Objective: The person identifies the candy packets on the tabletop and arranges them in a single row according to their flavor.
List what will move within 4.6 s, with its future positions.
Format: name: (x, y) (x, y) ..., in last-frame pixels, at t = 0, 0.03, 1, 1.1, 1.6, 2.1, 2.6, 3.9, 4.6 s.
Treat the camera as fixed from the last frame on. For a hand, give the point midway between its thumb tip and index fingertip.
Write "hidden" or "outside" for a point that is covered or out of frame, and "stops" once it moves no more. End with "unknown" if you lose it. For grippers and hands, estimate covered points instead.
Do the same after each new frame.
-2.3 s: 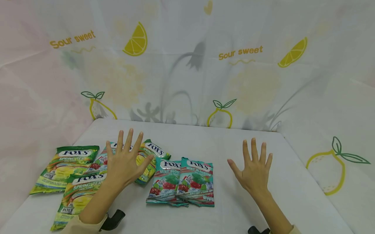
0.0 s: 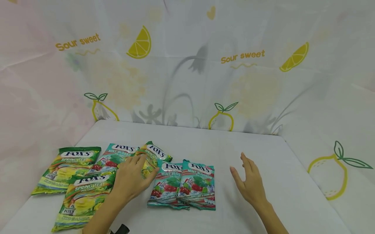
left hand: (149, 163) (149, 164) (166, 183) (167, 184) (174, 192) (175, 195) (177, 198) (181, 196) (182, 193)
right hand: (234, 162) (234, 162) (229, 171) (229, 172) (225, 178) (220, 183) (215, 192) (212, 202) (209, 202)

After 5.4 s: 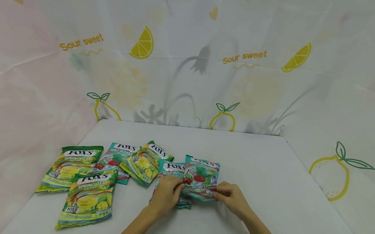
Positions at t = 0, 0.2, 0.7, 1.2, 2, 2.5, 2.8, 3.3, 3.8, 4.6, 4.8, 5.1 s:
teal Fox's mint candy packet: (201, 177) (200, 175) (195, 170) (191, 164) (185, 157) (181, 154) (179, 152) (175, 148) (171, 144) (164, 142) (162, 141) (159, 138)
left hand: (181, 186) (180, 184) (176, 178) (170, 171) (163, 162) (161, 158) (159, 156) (155, 153) (152, 149) (144, 145) (143, 144) (139, 142)
right hand: (209, 193) (207, 190) (203, 185) (197, 179) (190, 170) (187, 166) (185, 163) (181, 159) (178, 155) (169, 149) (167, 148) (163, 145)

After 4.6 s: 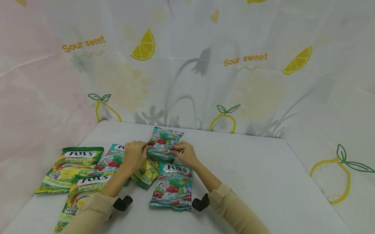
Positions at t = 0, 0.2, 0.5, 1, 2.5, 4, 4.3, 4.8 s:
teal Fox's mint candy packet: (164, 143) (162, 143) (160, 140) (154, 135) (149, 136) stops
left hand: (145, 146) (143, 145) (140, 143) (134, 139) (129, 139) (124, 144) stops
right hand: (169, 151) (168, 150) (164, 147) (158, 142) (154, 141) (154, 146) stops

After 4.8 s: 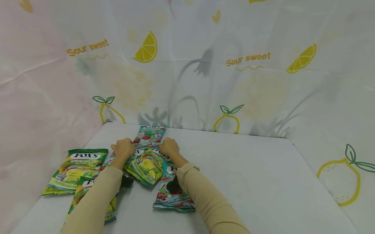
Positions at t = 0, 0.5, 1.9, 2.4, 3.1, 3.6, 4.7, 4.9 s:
left hand: (128, 146) (128, 145) (138, 147) (146, 155) (152, 162) (154, 170) (156, 186) (157, 187)
right hand: (158, 148) (158, 148) (162, 150) (165, 152) (175, 157) (180, 164) (186, 183) (188, 187)

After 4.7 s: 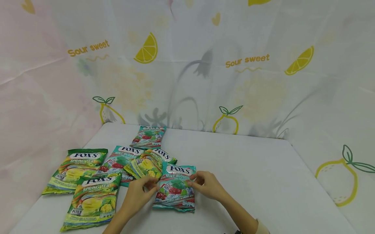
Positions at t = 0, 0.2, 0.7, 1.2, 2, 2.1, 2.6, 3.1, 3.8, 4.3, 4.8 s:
teal Fox's mint candy packet: (176, 188) (176, 188) (176, 188) (176, 188) (177, 187) (177, 187) (177, 187) (179, 186) (182, 173) (183, 160) (181, 152)
left hand: (156, 185) (156, 187) (158, 191) (158, 196) (157, 201) (157, 201) (159, 201) (161, 199) (166, 184) (167, 170) (165, 162)
right hand: (186, 183) (187, 187) (190, 192) (191, 197) (188, 203) (188, 205) (187, 207) (190, 203) (193, 187) (193, 173) (191, 165)

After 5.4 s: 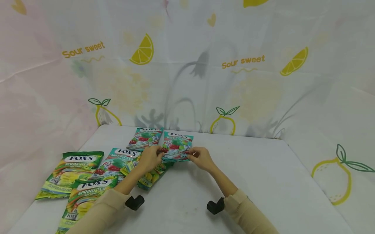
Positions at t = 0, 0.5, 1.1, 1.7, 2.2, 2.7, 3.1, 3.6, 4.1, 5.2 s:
teal Fox's mint candy packet: (177, 146) (175, 144) (173, 144) (171, 142) (166, 140) (162, 140) (157, 140) (154, 140) stops
left hand: (161, 155) (159, 151) (156, 150) (152, 149) (147, 147) (142, 149) (136, 151) (133, 150) (130, 150) (128, 150)
right hand: (185, 157) (182, 154) (180, 151) (177, 147) (174, 145) (170, 146) (164, 146) (160, 146) (156, 146) (157, 154)

